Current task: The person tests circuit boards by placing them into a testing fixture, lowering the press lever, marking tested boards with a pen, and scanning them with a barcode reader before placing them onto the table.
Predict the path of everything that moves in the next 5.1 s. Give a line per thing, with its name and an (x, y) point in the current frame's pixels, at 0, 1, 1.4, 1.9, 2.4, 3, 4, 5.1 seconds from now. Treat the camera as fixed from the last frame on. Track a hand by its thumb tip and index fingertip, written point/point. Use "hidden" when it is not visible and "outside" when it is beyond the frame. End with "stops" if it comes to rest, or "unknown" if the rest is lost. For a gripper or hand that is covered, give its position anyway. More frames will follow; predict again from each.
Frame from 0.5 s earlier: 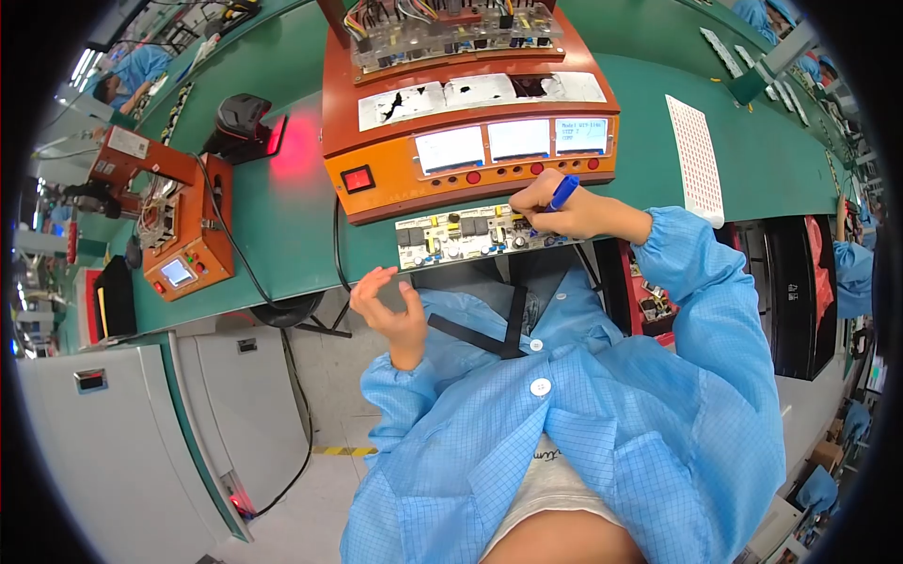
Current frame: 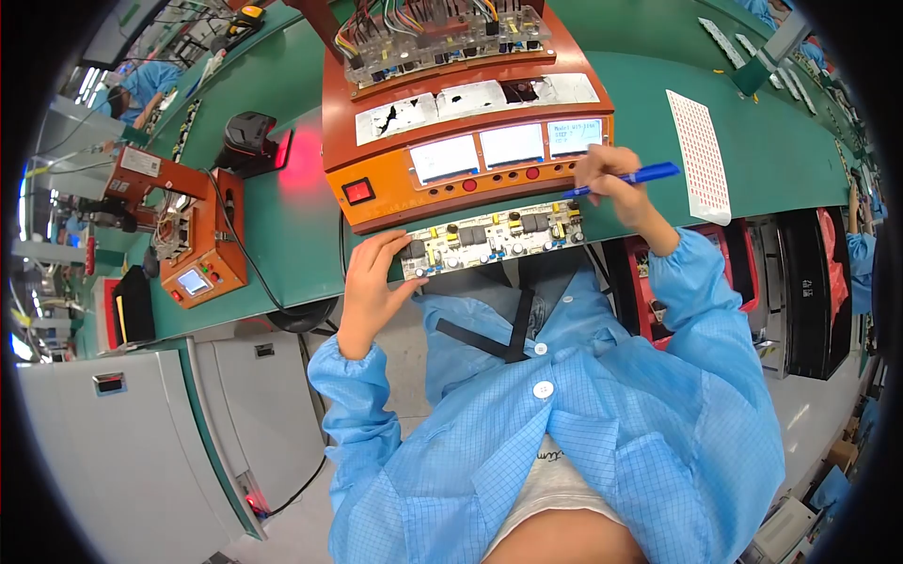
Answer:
long white circuit board: (491, 238) (297, 193) (298, 190) (300, 154) (300, 148) (303, 120) hidden (312, 12)
blue marker pen: (625, 179) (665, 222) (660, 226) (660, 226) (659, 228) (660, 228) (665, 228) (612, 3)
left hand: (415, 283)/(406, 239) (314, 253)/(282, 261) (313, 250)/(282, 256) (310, 208)/(281, 211) (308, 198)/(281, 200) (312, 165)/(285, 168) (287, 45)/(280, 42) (562, 265)/(589, 225)
right hand: (592, 187)/(599, 190) (650, 203)/(652, 209) (644, 205)/(646, 211) (645, 205)/(646, 211) (643, 204)/(644, 211) (642, 204)/(644, 211) (651, 201)/(652, 208) outside

